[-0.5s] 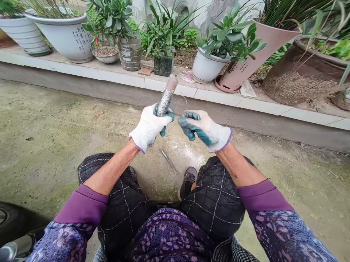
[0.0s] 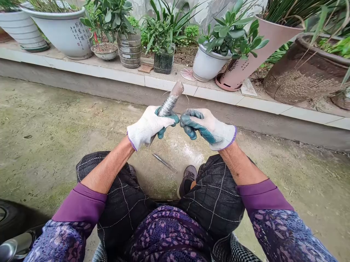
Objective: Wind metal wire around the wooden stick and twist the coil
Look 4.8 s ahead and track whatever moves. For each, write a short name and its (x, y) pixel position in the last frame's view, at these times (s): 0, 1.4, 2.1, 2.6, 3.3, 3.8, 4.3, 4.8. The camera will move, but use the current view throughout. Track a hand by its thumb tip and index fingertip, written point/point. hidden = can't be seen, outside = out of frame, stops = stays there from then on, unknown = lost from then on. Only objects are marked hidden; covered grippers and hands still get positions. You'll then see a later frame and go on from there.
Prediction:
wooden stick with wire coil: (166, 110) (152, 120) (149, 123) (144, 120) (148, 119) (149, 125) stops
thin metal wire: (187, 100) (169, 103) (164, 105) (158, 101) (165, 117) (167, 121) (165, 120) (166, 125)
left hand: (176, 122)/(174, 122) (166, 125)/(165, 123) (163, 121)/(160, 121) (159, 118)/(157, 119) (163, 122)/(162, 121) (163, 127)/(163, 125) (161, 126)/(162, 127) (161, 125)/(160, 125)
right hand: (178, 119)/(183, 125) (171, 116)/(173, 121) (166, 117)/(172, 121) (172, 115)/(165, 111) (172, 117)/(173, 123) (169, 118)/(172, 124) (169, 121)/(167, 122) (172, 128)/(170, 127)

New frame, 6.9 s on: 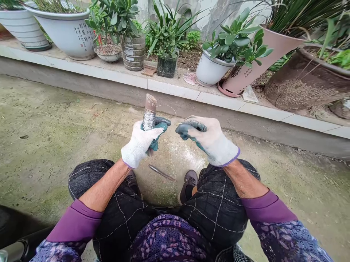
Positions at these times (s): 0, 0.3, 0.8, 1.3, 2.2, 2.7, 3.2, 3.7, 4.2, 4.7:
thin metal wire: (173, 110) (173, 107) (177, 102) (174, 98) (176, 108) (174, 111) (169, 112) (169, 110) (168, 112) (167, 121)
right hand: (182, 126)/(179, 133) (194, 109)/(179, 121) (177, 122)/(175, 130) (180, 126)/(181, 125) (171, 135)/(174, 134) (167, 139)/(170, 136) (166, 136)/(172, 136) (164, 133)/(169, 131) (168, 129)/(169, 127) (177, 125)/(172, 124)

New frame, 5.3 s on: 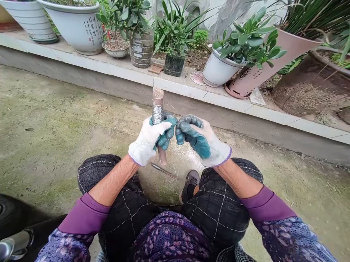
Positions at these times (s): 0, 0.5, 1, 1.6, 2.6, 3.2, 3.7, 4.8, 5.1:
wooden stick with wire coil: (159, 124) (161, 122) (163, 122) (170, 128) (160, 125) (158, 123) (159, 123) (163, 126) (163, 129)
thin metal wire: (176, 119) (185, 105) (177, 109) (183, 122) (182, 122) (181, 123) (179, 110) (185, 125) (186, 125)
left hand: (175, 125)/(172, 123) (179, 126)/(175, 124) (181, 128)/(175, 125) (182, 138)/(177, 136) (179, 129)/(176, 127) (177, 127)/(175, 125) (178, 129)/(177, 125) (180, 134)/(180, 130) (179, 134)/(178, 128)
right hand: (180, 126)/(180, 128) (185, 125)/(184, 127) (185, 127)/(179, 124) (184, 128)/(183, 127) (187, 125)/(190, 132) (185, 131)/(183, 129) (189, 132)/(187, 141) (192, 130)/(189, 128) (190, 131)/(190, 137)

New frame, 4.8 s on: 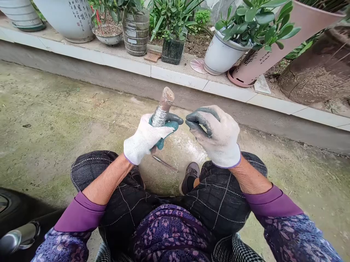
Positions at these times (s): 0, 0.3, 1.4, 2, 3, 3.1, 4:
wooden stick with wire coil: (159, 119) (159, 122) (157, 117) (165, 129) (173, 145) (172, 147) (134, 107)
thin metal wire: (183, 116) (183, 117) (185, 121) (184, 108) (195, 125) (194, 127) (180, 95)
left hand: (176, 127)/(178, 123) (176, 127)/(175, 120) (175, 124)/(177, 119) (181, 133)/(180, 130) (183, 149)/(181, 150) (182, 150)/(180, 152) (145, 86)/(149, 85)
right hand: (190, 122)/(187, 120) (187, 123)/(188, 129) (188, 129)/(186, 134) (191, 123)/(190, 123) (201, 109)/(200, 112) (201, 110)/(199, 113) (217, 119)/(214, 120)

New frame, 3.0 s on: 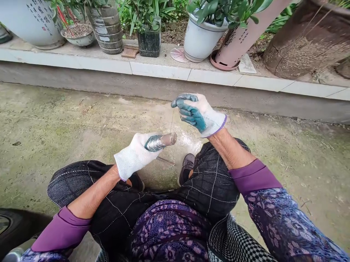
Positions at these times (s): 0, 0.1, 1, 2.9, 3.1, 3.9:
wooden stick with wire coil: (154, 144) (154, 146) (102, 113) (161, 138) (150, 122) (132, 114)
thin metal wire: (172, 121) (172, 122) (156, 91) hidden hidden (154, 105)
left hand: (164, 147)/(163, 147) (164, 148)/(162, 150) (108, 89)/(116, 87) (176, 130)/(172, 141) (160, 103)/(169, 122) (149, 103)/(149, 104)
right hand: (175, 104)/(176, 106) (175, 104)/(175, 107) (197, 110)/(196, 112) unknown

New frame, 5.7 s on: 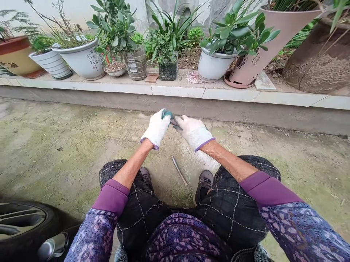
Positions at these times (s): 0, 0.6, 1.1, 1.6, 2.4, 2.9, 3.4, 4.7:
wooden stick with wire coil: (175, 120) (183, 111) (186, 115) (188, 117) (186, 122) (184, 125) (184, 137) (184, 128)
thin metal wire: hidden (171, 117) (174, 142) (181, 130) (180, 138) (179, 134) (176, 139) (179, 136)
left hand: (172, 117)/(171, 120) (172, 124)/(173, 124) (174, 139)/(177, 141) (182, 137)/(185, 138) (179, 140)/(183, 143) (177, 133)/(179, 138) (175, 137)/(178, 141) (180, 135)/(182, 136)
right hand: (177, 127)/(176, 120) (186, 119)/(184, 119) unknown

